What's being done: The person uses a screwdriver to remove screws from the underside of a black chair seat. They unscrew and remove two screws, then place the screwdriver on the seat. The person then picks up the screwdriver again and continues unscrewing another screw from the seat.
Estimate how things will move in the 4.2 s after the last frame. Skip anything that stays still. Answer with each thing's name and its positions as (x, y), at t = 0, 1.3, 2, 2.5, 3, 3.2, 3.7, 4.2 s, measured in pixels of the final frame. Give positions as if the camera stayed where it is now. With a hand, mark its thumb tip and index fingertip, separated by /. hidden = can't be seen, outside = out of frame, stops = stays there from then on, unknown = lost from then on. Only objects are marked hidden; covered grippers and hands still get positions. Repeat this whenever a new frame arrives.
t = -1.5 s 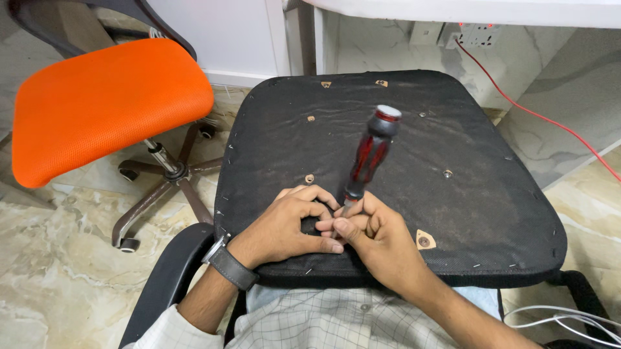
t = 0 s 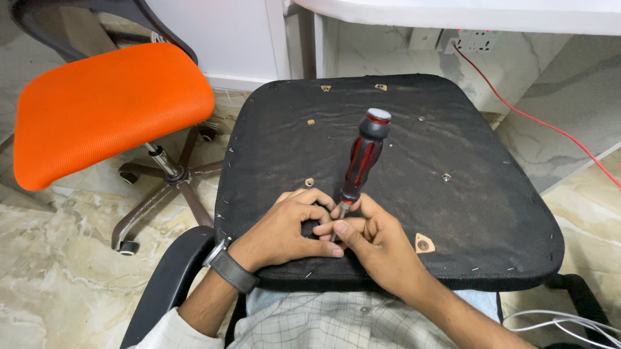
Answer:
red and black screwdriver: (360, 170) (359, 201) (361, 181) (365, 179) (346, 179) (362, 176) (336, 201) (342, 178)
left hand: (338, 256)/(320, 239) (333, 251)/(324, 237) (337, 258)/(326, 240) (337, 257)/(326, 239) (338, 256)/(325, 237) (337, 257)/(326, 238) (333, 252)/(337, 225) (335, 255)/(325, 233)
right hand: (340, 222)/(333, 217) (330, 239)/(325, 228) (333, 231)/(324, 222) (335, 230)/(333, 223) (330, 234)/(321, 223) (330, 231)/(324, 222) (327, 242)/(321, 233) (331, 232)/(328, 234)

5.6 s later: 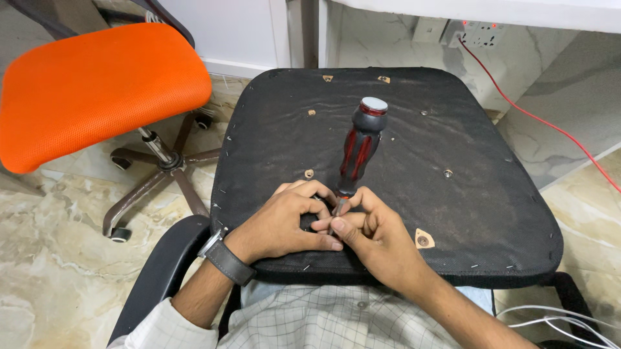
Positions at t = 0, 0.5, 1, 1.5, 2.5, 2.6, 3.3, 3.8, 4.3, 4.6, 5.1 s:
red and black screwdriver: (356, 160) (350, 161) (373, 176) (364, 165) (362, 162) (369, 164) (359, 165) (384, 168) (394, 171) (392, 172) (388, 174)
right hand: (337, 219)/(334, 214) (337, 219)/(331, 226) (334, 226)/(329, 222) (336, 221)/(330, 216) (338, 220)/(322, 224) (339, 218)/(331, 221) (342, 217)/(319, 222) (347, 217)/(340, 214) (348, 216)/(339, 215) (347, 216)/(342, 213) (338, 221)/(334, 220)

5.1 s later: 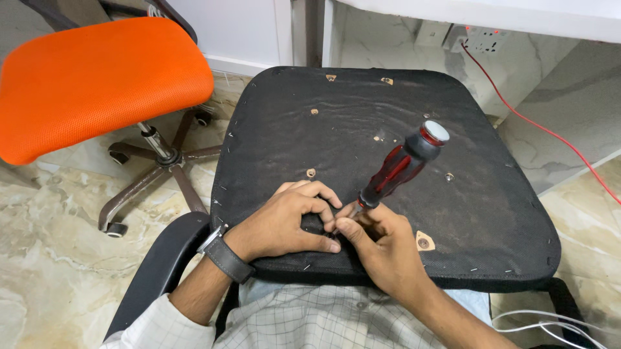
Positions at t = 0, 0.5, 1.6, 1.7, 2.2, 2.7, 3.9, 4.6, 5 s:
red and black screwdriver: (392, 175) (349, 164) (368, 169) (370, 167) (356, 171) (350, 165) (359, 182) (359, 188) (331, 179)
right hand: (339, 221)/(335, 220) (334, 220)/(326, 227) (333, 223)/(330, 216) (336, 219)/(329, 217) (329, 225)/(327, 211) (328, 225)/(323, 229) (329, 227)/(323, 225) (332, 227)/(323, 220) (327, 227)/(332, 227)

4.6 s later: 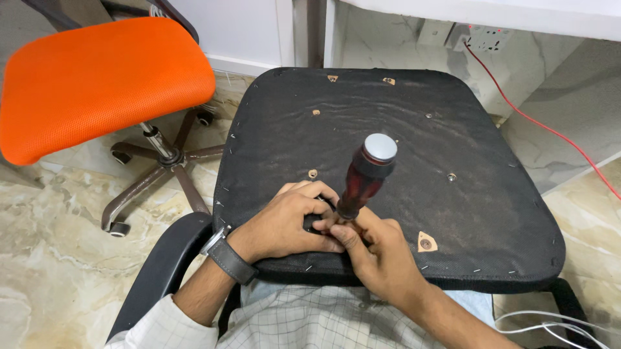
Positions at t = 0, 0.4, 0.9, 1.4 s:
red and black screwdriver: (361, 187) (333, 178) (345, 172) (348, 174)

